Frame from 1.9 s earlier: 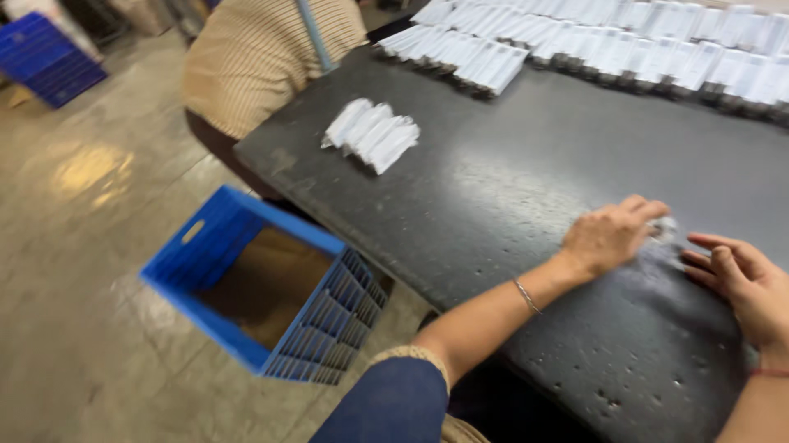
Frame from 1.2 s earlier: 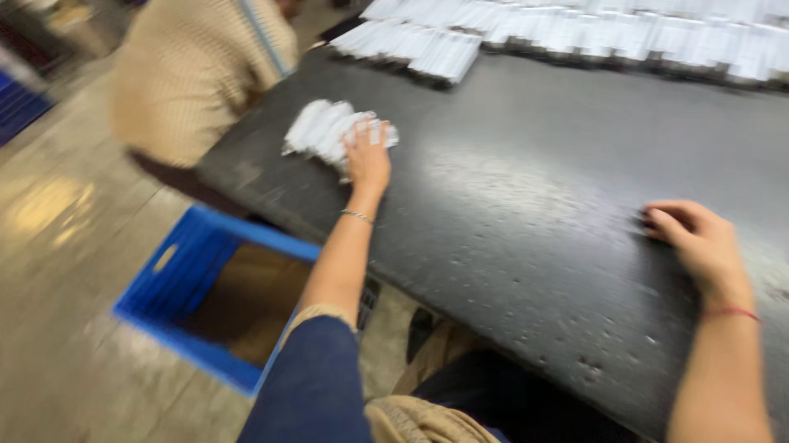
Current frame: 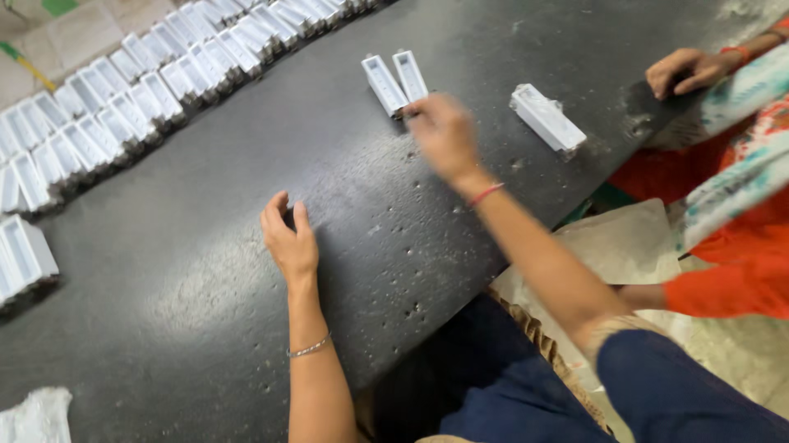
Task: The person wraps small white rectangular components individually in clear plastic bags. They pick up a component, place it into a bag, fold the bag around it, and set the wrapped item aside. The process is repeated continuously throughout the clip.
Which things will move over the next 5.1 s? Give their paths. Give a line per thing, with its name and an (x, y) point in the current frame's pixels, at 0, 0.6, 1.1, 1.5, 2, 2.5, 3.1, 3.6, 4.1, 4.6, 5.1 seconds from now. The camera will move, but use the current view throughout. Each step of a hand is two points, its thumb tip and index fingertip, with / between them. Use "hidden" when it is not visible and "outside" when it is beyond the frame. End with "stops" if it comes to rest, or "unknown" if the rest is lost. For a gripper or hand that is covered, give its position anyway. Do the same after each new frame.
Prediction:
white component wrapped in clear plastic: (547, 119) (547, 119) (364, 201) (185, 338) (154, 396) (139, 403) (325, 288) (366, 289) (369, 290) stops
left hand: (298, 204)/(283, 194) (338, 192)/(314, 177) (374, 218)/(351, 187) (213, 297)/(214, 293) (134, 375)/(127, 343) (159, 375)/(125, 384) (306, 283)/(300, 279) (332, 300)/(335, 290) (343, 309)/(337, 295) (361, 335)/(349, 308) (358, 329)/(354, 303)
right hand: (418, 122)/(415, 114) (403, 194)/(396, 172) (420, 207)/(416, 196) (423, 207)/(412, 196) (407, 233)/(401, 221) (410, 225)/(405, 217) (383, 266)/(370, 237) (391, 262)/(373, 265) (388, 274)/(378, 265) (402, 297)/(380, 283) (399, 284)/(381, 280)

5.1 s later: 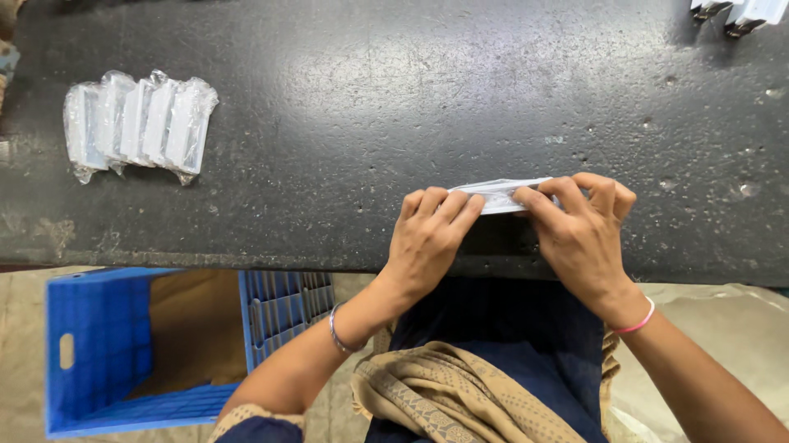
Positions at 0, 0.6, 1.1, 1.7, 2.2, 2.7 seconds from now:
white component wrapped in clear plastic: (499, 197) (499, 190) (495, 169) (471, 144) (230, 114) (221, 110)
left hand: (463, 220)/(478, 195) (468, 219)/(489, 194) (468, 176)/(474, 166) (456, 164)/(451, 146) (253, 145)/(246, 134) (235, 119)/(233, 91)
right hand: (529, 210)/(517, 193) (526, 209)/(503, 196) (534, 180)/(533, 154) (584, 183)/(579, 175) (580, 182)/(577, 181) (583, 175)/(579, 176)

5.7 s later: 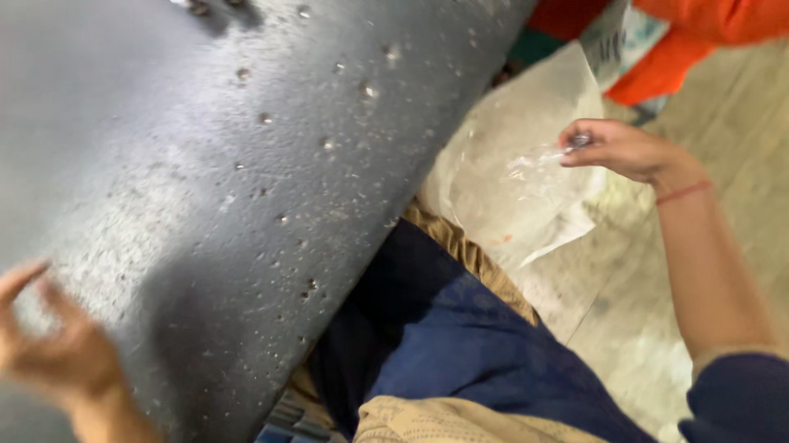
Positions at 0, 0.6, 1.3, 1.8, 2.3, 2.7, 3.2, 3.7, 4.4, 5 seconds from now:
clear plastic bag: (540, 170) (301, 85) (78, 199) (69, 192) (59, 166) (84, 156) (99, 165) (75, 174) (73, 181) (48, 222)
left hand: (53, 291)/(52, 278) (148, 183)/(134, 159) (11, 225)/(36, 219) (12, 243)/(23, 234) (36, 223)/(45, 224) (98, 197)/(97, 209) (123, 198)/(70, 197) (69, 226)/(18, 201) (78, 231)/outside (111, 223)/(63, 210)
right hand: (566, 162)/(559, 151) (330, 63)/(321, 29) (142, 170)/(106, 136) (103, 114)/(108, 99) (135, 161)/(113, 158) (108, 137)/(95, 139) (127, 161)/(108, 158) (173, 197)/(62, 91) (156, 194)/(97, 117) (164, 184)/(116, 157)

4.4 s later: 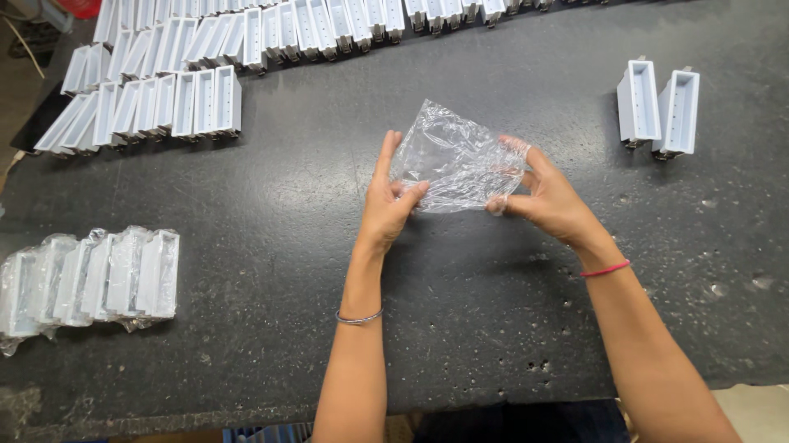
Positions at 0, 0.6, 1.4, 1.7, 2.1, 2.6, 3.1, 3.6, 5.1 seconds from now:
clear plastic bag: (456, 160) (423, 167) (377, 171) (377, 183) (391, 166) (407, 180) (444, 174) (433, 183) (458, 241)
white rectangular component: (639, 103) (639, 103) (558, 126) (499, 162) (483, 184) (476, 180) (457, 170) (436, 183) (453, 248)
left hand: (427, 184)/(391, 133) (451, 198)/(449, 173) (407, 181)/(420, 151) (414, 185)/(424, 154) (437, 188)/(442, 160) (455, 201)/(462, 156) (494, 221)/(504, 164) (487, 218)/(490, 160) (474, 220)/(447, 176)
right hand: (489, 207)/(502, 143) (484, 200)/(480, 166) (579, 143)/(580, 146) (544, 157)/(539, 168) (520, 167)/(520, 177) (517, 172)/(511, 179) (509, 187)/(495, 177) (491, 219)/(476, 202) (467, 196)/(469, 186)

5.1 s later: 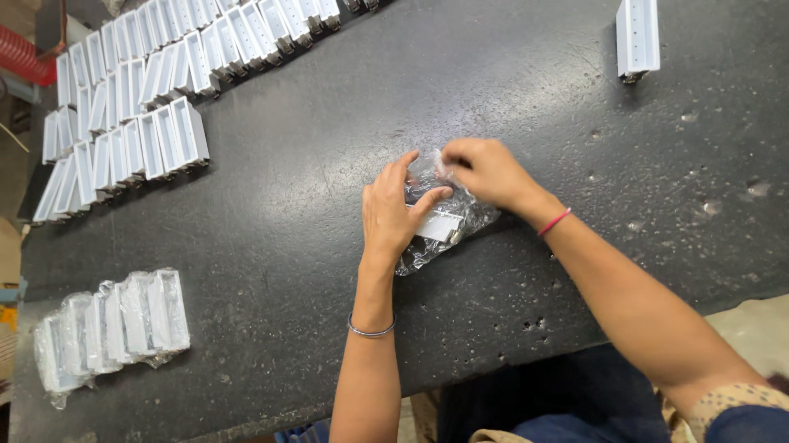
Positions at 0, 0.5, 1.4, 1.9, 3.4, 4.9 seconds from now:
clear plastic bag: (441, 215) (440, 208) (381, 173) (414, 149) (437, 177) (435, 167)
white rectangular component: (434, 225) (434, 225) (410, 193) (452, 163) (444, 191) (429, 181)
left hand: (450, 191)/(415, 153) (437, 188)/(412, 161) (370, 168)/(370, 171) (277, 173)/(279, 170) (430, 162)/(419, 151) (433, 170)/(408, 155)
right hand: (441, 168)/(441, 157) (454, 176)/(449, 152) (412, 186)/(399, 164) (449, 144)/(443, 146) (447, 175)/(430, 152) (456, 155)/(442, 135)

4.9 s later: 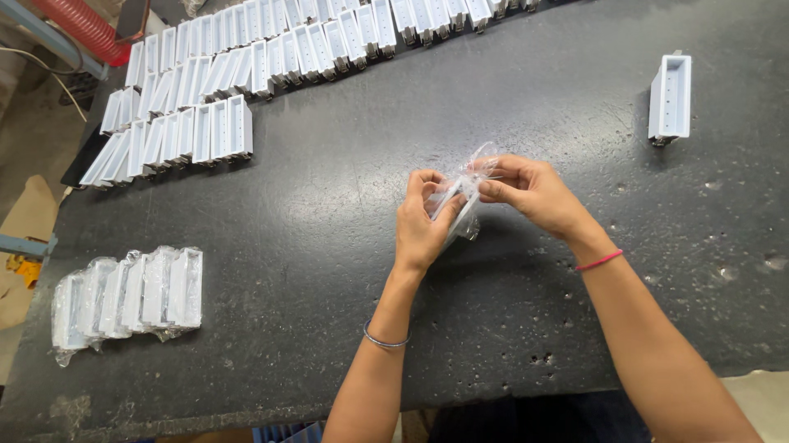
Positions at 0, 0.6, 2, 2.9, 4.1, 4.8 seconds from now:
left hand: (462, 196)/(441, 179) (467, 201)/(452, 171) (464, 210)/(469, 183) (456, 203)/(462, 178) (461, 214)/(470, 183) (462, 206)/(462, 178)
right hand: (486, 186)/(474, 166) (483, 182)/(477, 176) (485, 192)/(475, 189) (483, 205)/(466, 183) (477, 187)/(475, 186) (481, 184)/(479, 191)

